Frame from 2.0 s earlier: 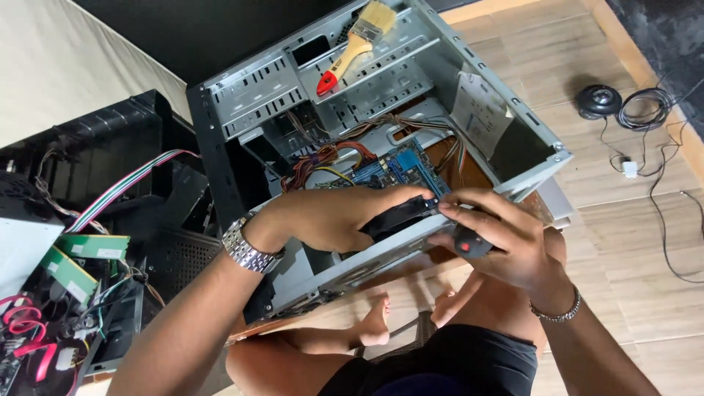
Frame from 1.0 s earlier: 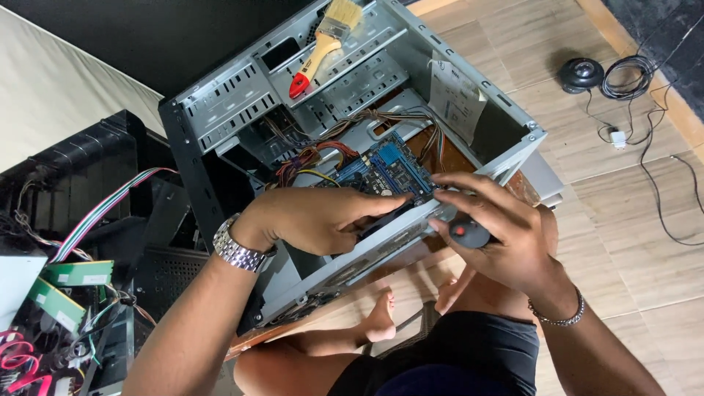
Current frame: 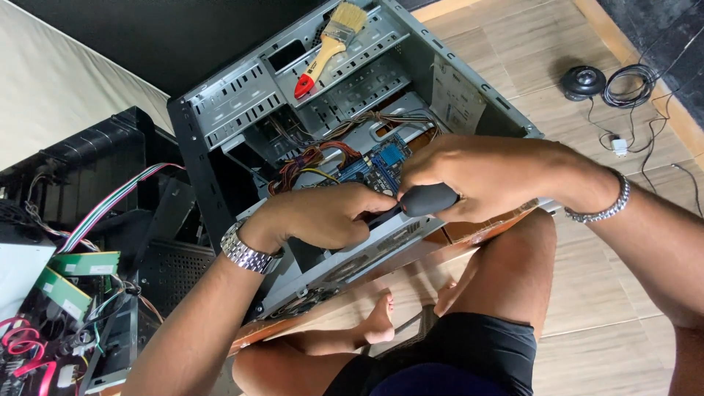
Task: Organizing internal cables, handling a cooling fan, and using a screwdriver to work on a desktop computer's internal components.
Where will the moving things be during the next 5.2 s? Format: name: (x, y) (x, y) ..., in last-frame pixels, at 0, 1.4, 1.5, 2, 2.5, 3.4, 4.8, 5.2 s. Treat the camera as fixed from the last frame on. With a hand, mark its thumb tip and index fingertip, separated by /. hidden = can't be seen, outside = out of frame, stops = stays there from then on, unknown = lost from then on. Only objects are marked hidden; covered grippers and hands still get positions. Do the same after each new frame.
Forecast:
black and red screwdriver: (427, 200) (492, 177) (483, 189) (436, 211) (449, 197) (518, 188) (591, 277) (590, 270)
left hand: (364, 225)/(411, 209) (246, 307)/(246, 308) (241, 308)/(240, 312) (296, 292)/(297, 292) (419, 242)/(419, 243) (410, 232)/(409, 233) (428, 236)/(430, 232) (425, 233)/(432, 229)
right hand: (430, 219)/(419, 209) (482, 194)/(462, 180) (472, 205)/(445, 190) (434, 229)/(402, 213) (435, 219)/(433, 220) (484, 198)/(496, 145) (604, 295)/(664, 255) (614, 288)/(681, 246)

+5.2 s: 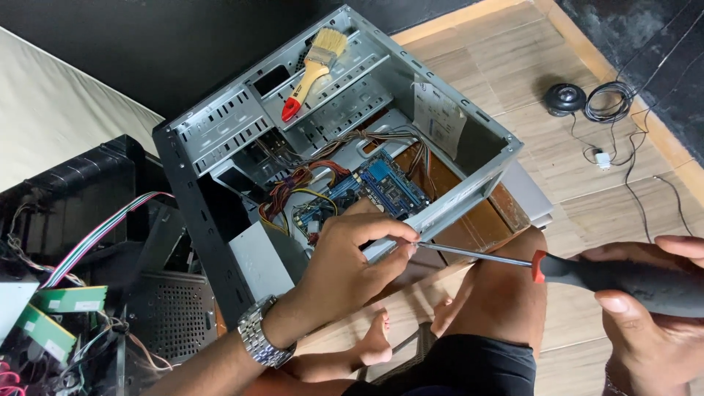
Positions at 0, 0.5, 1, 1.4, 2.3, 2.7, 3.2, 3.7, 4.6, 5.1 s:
black and red screwdriver: (577, 274) (571, 270) (543, 282) (536, 293) (536, 298) (528, 295) (516, 317) (503, 322) (498, 305) (502, 297)
black cooling fan: hidden hidden hidden (374, 236) (390, 219) (387, 221) (388, 225) (386, 222) stops
left hand: (410, 245)/(417, 240) (408, 240)/(420, 237) (410, 240)/(421, 237) (411, 253)/(418, 236) (396, 222)/(409, 207) (403, 230)/(416, 212) (405, 230)/(413, 213) (404, 228)/(409, 212) (397, 222)/(404, 206) (398, 223)/(403, 206)
right hand: (601, 291)/(662, 246) (593, 290)/(653, 238) (554, 323)/(566, 269) (540, 321)/(567, 284) (534, 316)/(571, 299) (526, 316)/(563, 304) (510, 346)/(547, 332) (496, 348)/(518, 326) (525, 321)/(512, 298) (532, 304)/(505, 340)

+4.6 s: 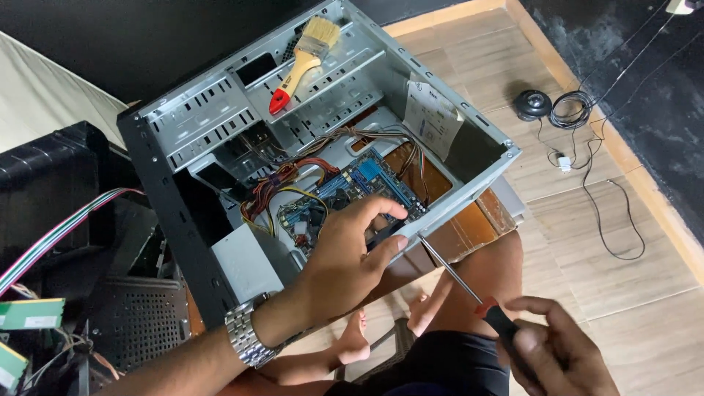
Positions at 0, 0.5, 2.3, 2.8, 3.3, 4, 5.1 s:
black and red screwdriver: (492, 315) (496, 306) hidden hidden (535, 189) (436, 373) (475, 334)
left hand: (402, 235)/(405, 216) (402, 236)/(404, 216) (221, 379)/(222, 373) (222, 340)/(217, 338) (229, 333)/(227, 332) (340, 378)/(338, 367) (381, 304)/(396, 301)
right hand: (519, 331)/(504, 306) (526, 314)/(498, 349) unknown

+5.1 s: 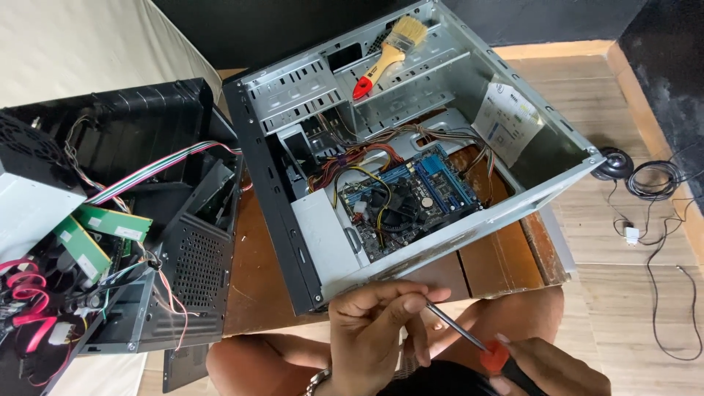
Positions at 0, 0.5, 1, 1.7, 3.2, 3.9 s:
black and red screwdriver: (495, 356) (517, 353) (503, 343) (497, 336) (499, 344) (502, 346)
left hand: (417, 292)/(432, 294) (428, 289)/(415, 258) (420, 259)/(433, 229) (422, 255)/(428, 225) (468, 299)/(424, 226) (473, 300)/(425, 226)
right hand: (492, 382)/(494, 332) (530, 379)/(513, 337) (512, 366)/(500, 325) (505, 359)/(495, 321) (497, 364)/(504, 343) (503, 359)/(495, 345)

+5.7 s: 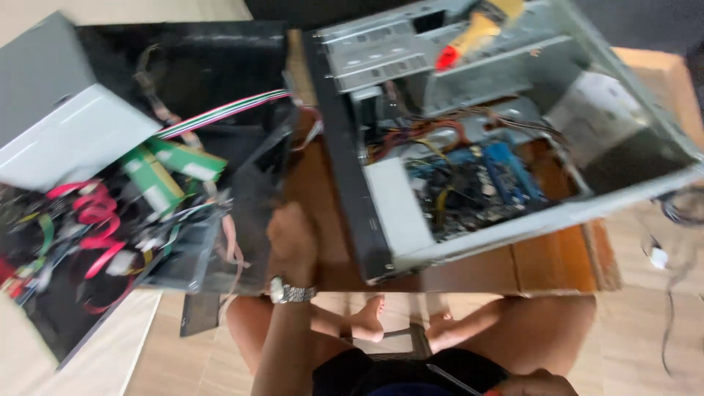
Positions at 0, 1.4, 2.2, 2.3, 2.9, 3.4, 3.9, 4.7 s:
black and red screwdriver: (468, 385) (535, 387) (544, 364) (531, 359) (549, 347) (553, 342) (533, 336) (519, 341)
left hand: (298, 218)/(299, 221) (469, 314)/(474, 317) (551, 309)/(551, 281) (554, 298)/(567, 218) (493, 255)/(498, 204) (491, 254)/(495, 206) (490, 247)/(486, 239) (490, 249)/(495, 241)
right hand: (500, 390)/(493, 380) outside/(532, 373) (555, 386)/(543, 354) (544, 380)/(535, 350) (558, 364)/(534, 337) (558, 359)/(538, 334) (518, 360)/(529, 341) (533, 353)/(504, 341)

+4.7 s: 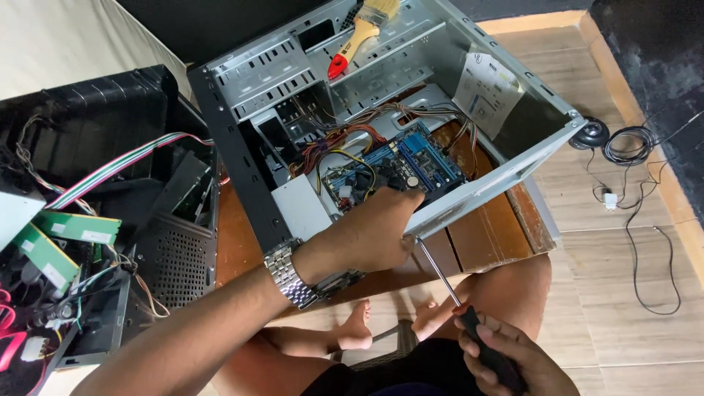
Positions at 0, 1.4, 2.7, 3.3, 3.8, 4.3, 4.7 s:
black and red screwdriver: (469, 319) (479, 306) (349, 345) (261, 281) (243, 292) (216, 307) (216, 307)
paintbrush with red-tipped handle: (364, 31) (364, 31) (364, 31) (364, 31) (364, 31) (371, 33) outside
open grey computer case: (374, 137) (374, 137) (374, 137) (374, 137) (374, 137) (380, 141) (396, 131)
left hand: (409, 240)/(412, 232) (412, 238)/(413, 231) (340, 344)/(329, 357) (270, 264)/(251, 272) (264, 276)/(255, 261) (318, 304)/(271, 243) (262, 311)/(242, 242)
right hand: (482, 327)/(457, 321) (477, 320)/(479, 305) (359, 359)/(345, 342) (341, 371)/(326, 360) (460, 176)/(448, 151) (376, 72)/(336, 70) (434, 23)/outside

